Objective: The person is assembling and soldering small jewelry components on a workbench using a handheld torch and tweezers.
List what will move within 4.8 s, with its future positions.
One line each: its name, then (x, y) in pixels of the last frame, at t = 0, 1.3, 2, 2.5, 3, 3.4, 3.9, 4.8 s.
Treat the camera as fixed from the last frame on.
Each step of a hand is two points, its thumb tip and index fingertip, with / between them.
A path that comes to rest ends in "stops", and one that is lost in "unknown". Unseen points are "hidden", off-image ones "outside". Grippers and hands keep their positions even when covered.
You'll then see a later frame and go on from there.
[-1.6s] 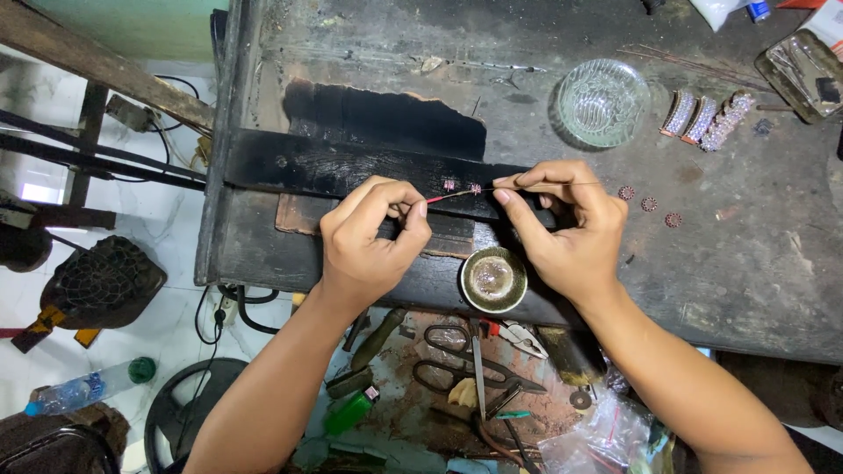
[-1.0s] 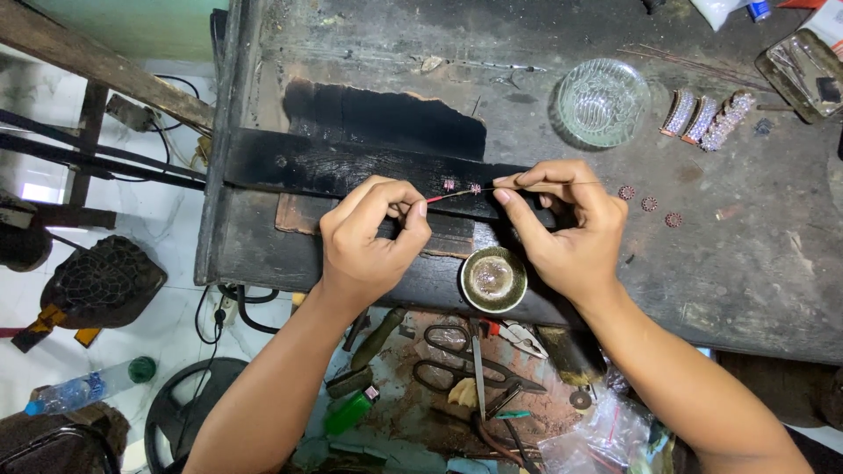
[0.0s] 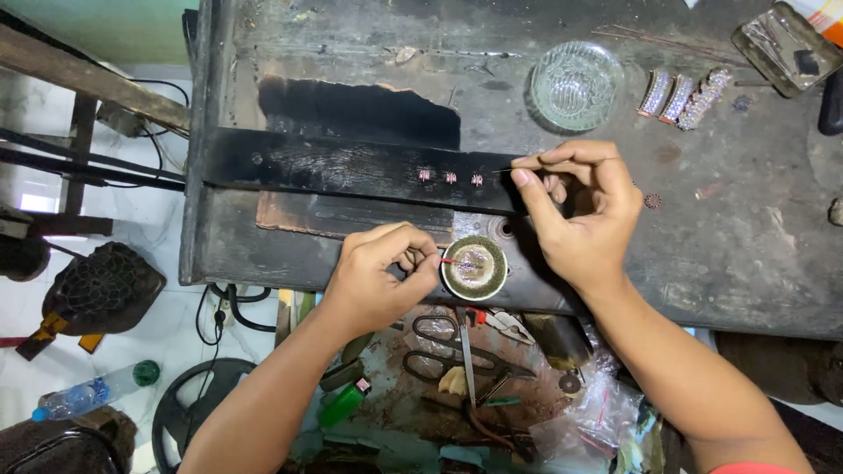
thin red-handled applicator brush: (448, 261) (408, 206) (385, 183) stops
thin solder wire: (547, 166) (508, 171) (482, 158) stops
left hand: (436, 253)/(432, 262) (389, 205)/(392, 215) (356, 184)/(362, 193) stops
right hand: (518, 165)/(546, 161) (472, 174)/(497, 165) (441, 166)/(461, 162) stops

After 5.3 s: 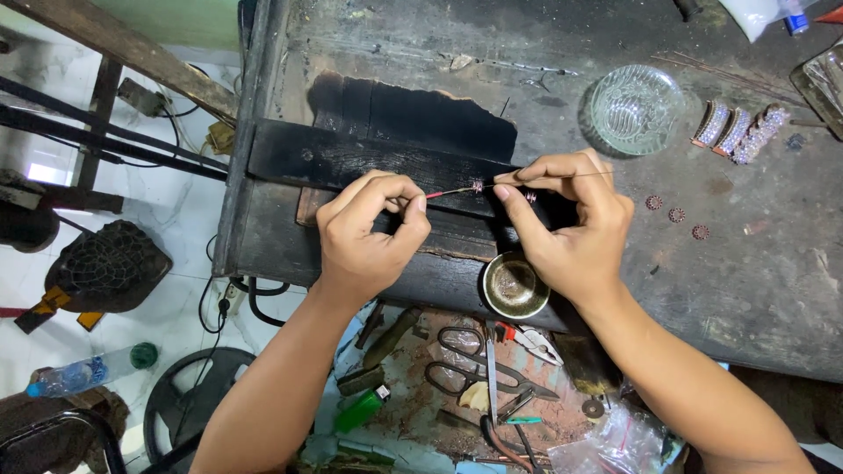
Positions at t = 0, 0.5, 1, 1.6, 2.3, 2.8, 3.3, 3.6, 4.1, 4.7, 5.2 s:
thin red-handled applicator brush: (439, 195) (439, 195) (438, 193) (453, 223) (512, 289) (512, 290) (668, 275) (791, 263) (782, 255) stops
thin solder wire: (548, 179) (548, 178) (548, 177) (645, 178) hidden hidden hidden hidden hidden hidden hidden
small round flux bowl: (516, 286) (516, 286) (516, 286) (516, 286) (516, 286) (515, 283) (673, 287) (793, 273) stops
light blue tool drawer: (502, 396) (502, 396) (502, 396) (502, 396) (502, 396) (487, 408) (487, 403) (504, 377) (517, 359) stops
left hand: (416, 191)/(421, 203) (414, 193)/(420, 204) (414, 192)/(421, 204) (430, 223)/(432, 234) (511, 329)/(500, 279) outside outside/(430, 470) (479, 439)/(457, 416) (53, 374)/(34, 353) outside (200, 212)/(201, 198)
right hand: (500, 180)/(523, 180) (502, 180)/(522, 181) (501, 180)/(523, 181) (605, 178)/(644, 169) (736, 345)/(816, 316) (512, 332)/(555, 263) (657, 332)/(728, 278) (774, 306)/outside (599, 389)/(608, 392) (479, 385)/(481, 382) (519, 366)/(530, 359)

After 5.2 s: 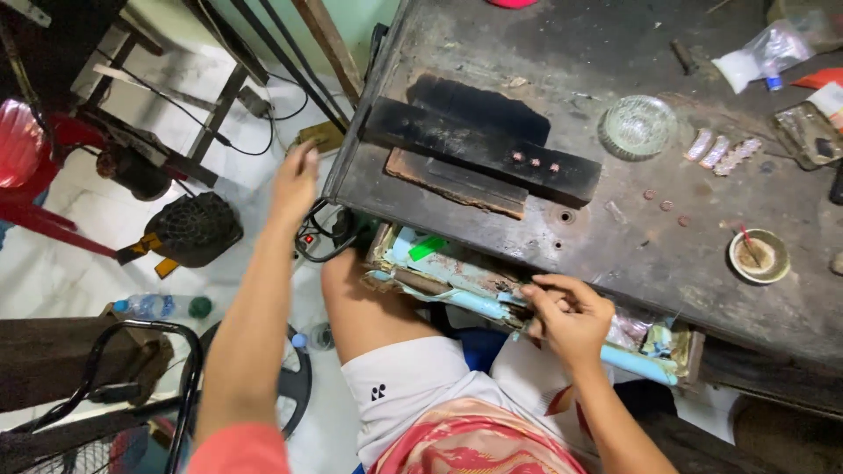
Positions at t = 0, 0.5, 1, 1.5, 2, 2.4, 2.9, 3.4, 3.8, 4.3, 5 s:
green lighter: (427, 248) (427, 248) (427, 248) (429, 249) (436, 262) (484, 250) (509, 242) (460, 276) (431, 264) stops
bent-neck soldering torch: hidden (224, 150) (350, 262) (506, 246) (569, 291) (544, 292) (530, 292) (512, 287) (462, 266) (438, 266) (457, 266)
left hand: (314, 157)/(313, 152) (245, 152)/(249, 152) (413, 331)/(419, 324) (432, 254)/(427, 252) (434, 268)/(438, 259) (491, 219)/(491, 267) (509, 220)/(521, 260) (483, 284)/(460, 273) (452, 306)/(454, 288) (435, 299)/(425, 285) (449, 300)/(444, 288)
right hand: (525, 288)/(534, 281) (509, 302)/(515, 291) (420, 365)/(424, 364) (503, 324)/(485, 313) (538, 352)/(536, 317) (520, 364)/(547, 324) (503, 364)/(540, 320) (486, 351)/(518, 303) (457, 350)/(468, 291) (547, 344)/(552, 317) (519, 318)/(516, 300)

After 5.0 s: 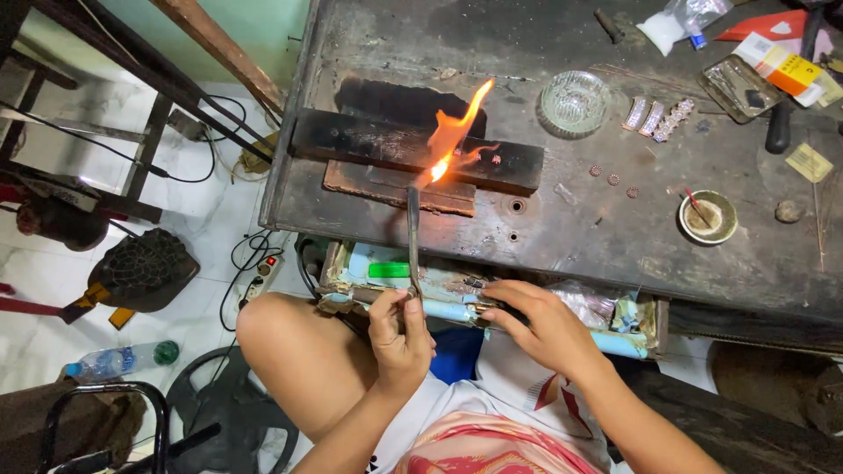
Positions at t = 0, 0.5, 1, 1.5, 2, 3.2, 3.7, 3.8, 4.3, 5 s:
right hand: (486, 313)/(482, 293) (465, 291)/(462, 283) (464, 296)/(455, 282) (460, 297)/(452, 285) (463, 305)/(458, 284) stops

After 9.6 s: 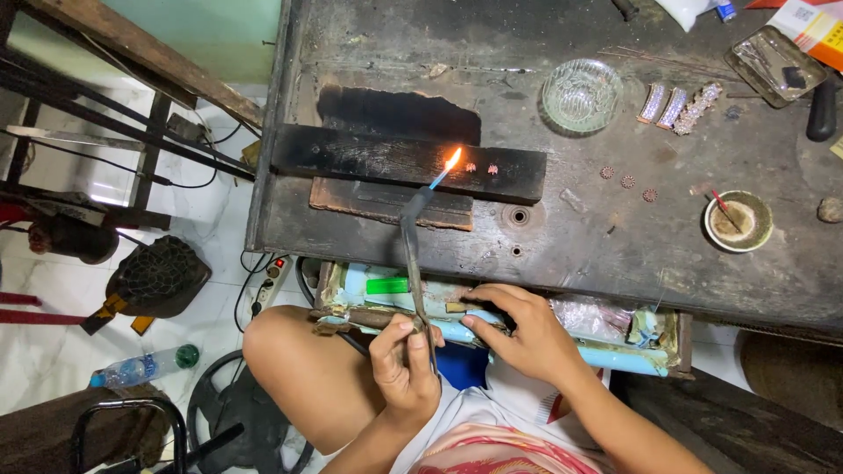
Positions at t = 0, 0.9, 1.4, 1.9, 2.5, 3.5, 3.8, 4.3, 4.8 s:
bent-neck soldering torch: (416, 284) (421, 279) (421, 278) (424, 277) (433, 287) (435, 289) (441, 294) (438, 291) (434, 291)
left hand: (417, 338)/(409, 327) (420, 328)/(413, 315) (421, 327)/(413, 315) (424, 327)/(416, 314) (434, 341)/(424, 328) (435, 344)/(427, 332) stops

